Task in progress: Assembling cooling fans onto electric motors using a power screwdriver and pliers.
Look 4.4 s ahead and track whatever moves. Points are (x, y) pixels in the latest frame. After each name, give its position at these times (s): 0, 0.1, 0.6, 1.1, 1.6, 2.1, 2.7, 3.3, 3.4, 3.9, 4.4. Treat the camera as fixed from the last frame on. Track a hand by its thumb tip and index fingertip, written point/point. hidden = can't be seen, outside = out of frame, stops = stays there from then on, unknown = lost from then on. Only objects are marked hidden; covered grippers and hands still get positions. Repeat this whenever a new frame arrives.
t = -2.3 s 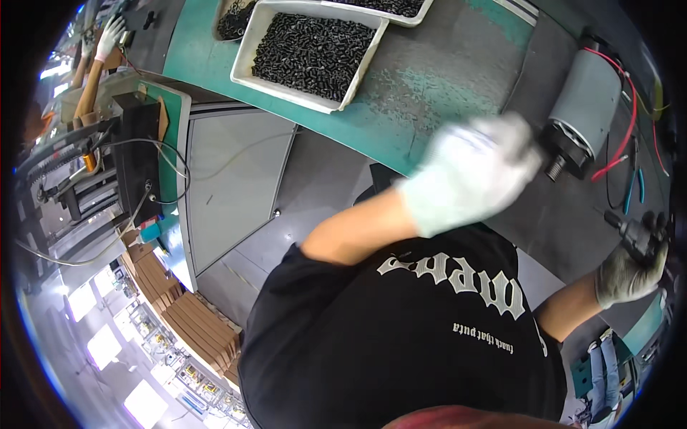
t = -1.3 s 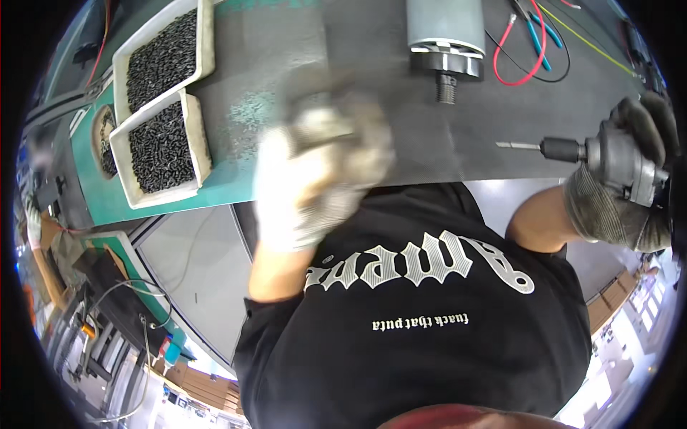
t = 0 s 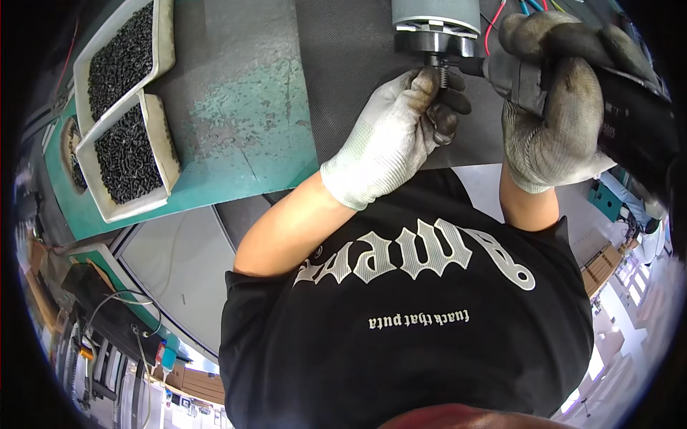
grey electric motor with black fan: (436, 19) (433, 17) (461, 12) (468, 2) stops
black pneumatic screwdriver: (574, 94) (577, 90) (643, 103) hidden hidden hidden hidden hidden hidden hidden hidden
blue-handled pliers: (530, 5) (530, 5) (530, 5) (553, 11) (570, 17) (572, 16) hidden hidden hidden hidden hidden
left hand: (423, 69)/(453, 79) (424, 67)/(452, 78) (444, 86)/(424, 80) (360, 111)/(353, 92) (76, 136)/(73, 134) (64, 155)/(66, 152) unknown

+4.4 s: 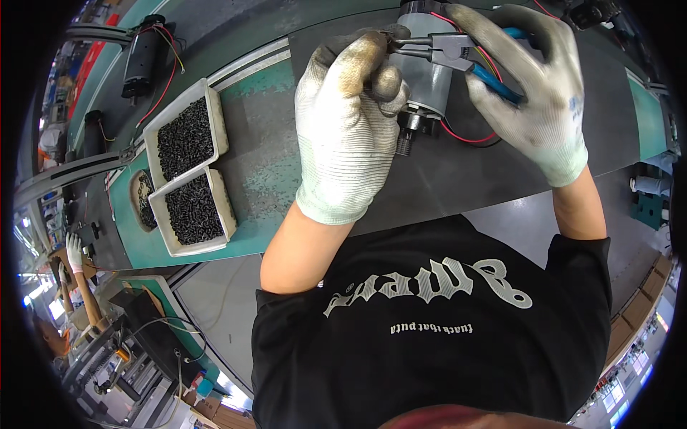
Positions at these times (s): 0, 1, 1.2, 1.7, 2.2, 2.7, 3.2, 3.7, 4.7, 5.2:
grey electric motor with black fan: (422, 73) (422, 73) (405, 66) (404, 75) (442, 110) (405, 168) outside outside stops
grey electric motor with black fan: (143, 59) (143, 59) (143, 59) (143, 59) (143, 59) (143, 59) (143, 59) (143, 59) (274, 31) (337, 57)
blue-handled pliers: (453, 50) (478, 43) (487, 40) (585, 177) (522, 72) (513, 49) (507, 47) stops
small black retaining ring: (391, 44) hidden hidden hidden (428, 93) (406, 165) hidden hidden hidden hidden
left hand: (360, 45)/(374, 41) (402, 11)/(399, 21) outside (460, 68)/outside (469, 177)/(414, 38) (460, 200)/(397, 114) (424, 214)/(391, 150) (309, 220)/(283, 205) (287, 233)/(272, 218) (192, 117)/(182, 111)
right hand: (489, 80)/(468, 10) (495, 57)/(489, 17) (501, 31)/(493, 32) (566, 172)/(538, 99) (505, 48)/outside (512, 64)/(516, 37) outside outside (374, 76)/(387, 69) (467, 112)/(460, 95)

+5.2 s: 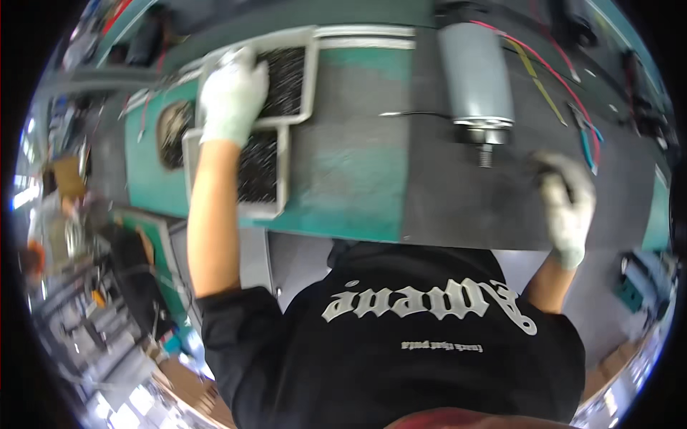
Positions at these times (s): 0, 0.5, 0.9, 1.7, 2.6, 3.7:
grey electric motor with black fan: (476, 75) (476, 75) (476, 75) (476, 75) (476, 75) (469, 114)
black pneumatic screwdriver: (649, 120) (644, 110) (634, 180) (610, 192) (631, 198) (592, 164)
small black set screw: hidden hidden hidden hidden (487, 174) (511, 171)
left hand: (262, 65)/(250, 54) (250, 74)/(242, 55) (254, 72)/(252, 62) (246, 72)/(239, 63) (464, 168)/(489, 157) (461, 148)/(466, 147)
right hand: (550, 174)/(546, 156) (629, 107)/(628, 92) (634, 186)/(641, 130) (604, 195)/(609, 143) (626, 218)/(637, 172) (620, 150)/(621, 114)

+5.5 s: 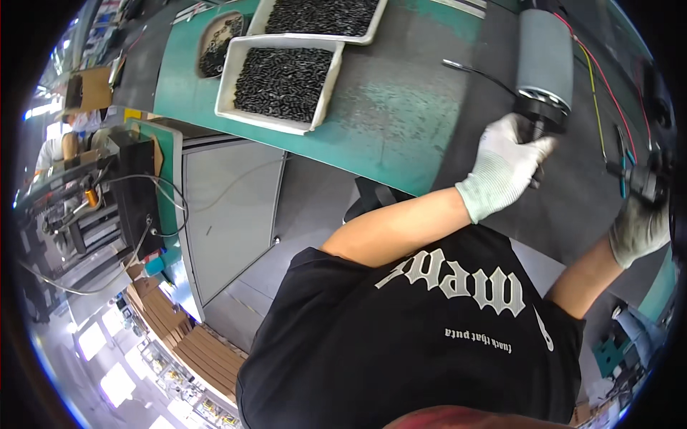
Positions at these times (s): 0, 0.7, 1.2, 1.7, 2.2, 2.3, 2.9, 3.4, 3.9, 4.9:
grey electric motor with black fan: (544, 62) (542, 70) (542, 70) (542, 70) (542, 70) (542, 70) (542, 70) (542, 70) (542, 70) (546, 100)
black pneumatic screwdriver: hidden (642, 208) (644, 204) (650, 212) (651, 202) (642, 199) (632, 188) (638, 203) (631, 199) (626, 166)
small black set screw: hidden hidden hidden (506, 99) (558, 147) (557, 149) (554, 159) (561, 159) (559, 161) hidden
left hand: (552, 144)/(544, 142) (281, 63)/(272, 59) (265, 63)/(255, 58) (484, 79)/(516, 85) (546, 131)/(558, 144) (546, 144)/(549, 148) (545, 148)/(550, 163) (548, 149)/(546, 163) (552, 146)/(552, 174) (543, 146)/(536, 139)

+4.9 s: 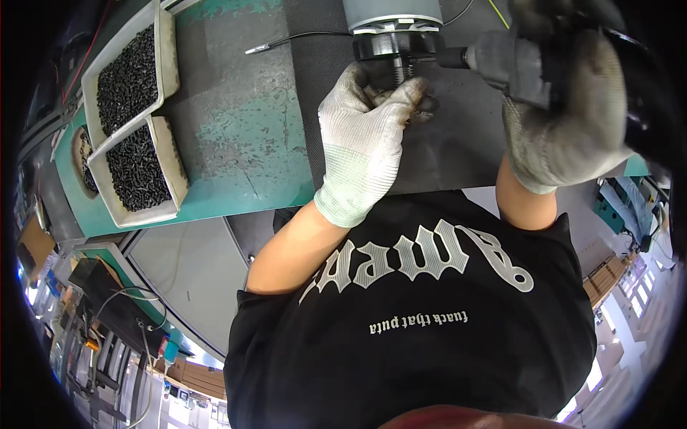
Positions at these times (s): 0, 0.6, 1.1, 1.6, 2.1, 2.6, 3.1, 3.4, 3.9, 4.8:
grey electric motor with black fan: (395, 21) (392, 27) (387, 12) (367, 14) outside stops
black pneumatic screwdriver: (553, 75) (531, 56) (544, 60) (639, 74) (628, 64) (616, 53) stops
blue-handled pliers: (548, 38) (548, 38) (548, 38) (548, 38) (558, 43) (601, 78) (656, 185) (615, 114) (624, 101) (606, 86)
left hand: (415, 82)/(405, 76) (414, 84)/(408, 73) (412, 75)/(405, 71) (360, 64)/(401, 71) (299, 153)/(308, 105) (87, 157)/(83, 159) (88, 155)/(83, 154) (87, 151)/(82, 152) (64, 165)/(66, 160) (325, 47)/outside

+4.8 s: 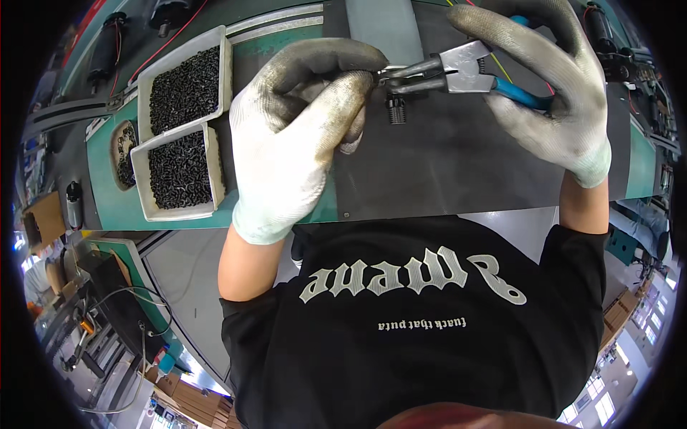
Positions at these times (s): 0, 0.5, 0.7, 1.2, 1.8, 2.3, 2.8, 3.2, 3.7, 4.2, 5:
grey electric motor with black fan: (386, 38) (386, 38) (386, 38) (382, 35) (444, 105) (435, 127) (451, 65) outside hidden hidden hidden
grey electric motor with black fan: (172, 11) (172, 11) (172, 11) (172, 11) (172, 11) (172, 11) (172, 11) (172, 11) outside outside (418, 36)
blue-handled pliers: (469, 70) (460, 75) (455, 76) outside (582, 130) (577, 50) (527, 63) stops
small black retaining ring: (379, 77) (376, 81) (380, 83) (414, 90) (458, 103) (461, 132) hidden hidden hidden hidden hidden
left hand: (357, 84)/(358, 55) (357, 85)/(330, 38) (359, 80)/(336, 42) outside (487, 210)/(492, 31) (482, 209)/(482, 91) (466, 8)/outside (498, 211)/(500, 191) (327, 194)/(352, 175) (372, 96)/(330, 57) (178, 76)/(167, 77)
right hand: (505, 99)/(470, 6) (497, 102)/(460, 15) (495, 101)/(457, 20) outside (595, 133)/(574, 64) (567, 43)/outside (415, 109)/(429, 71) outside (193, 5)/(196, 20) outside (446, 143)/(442, 127)

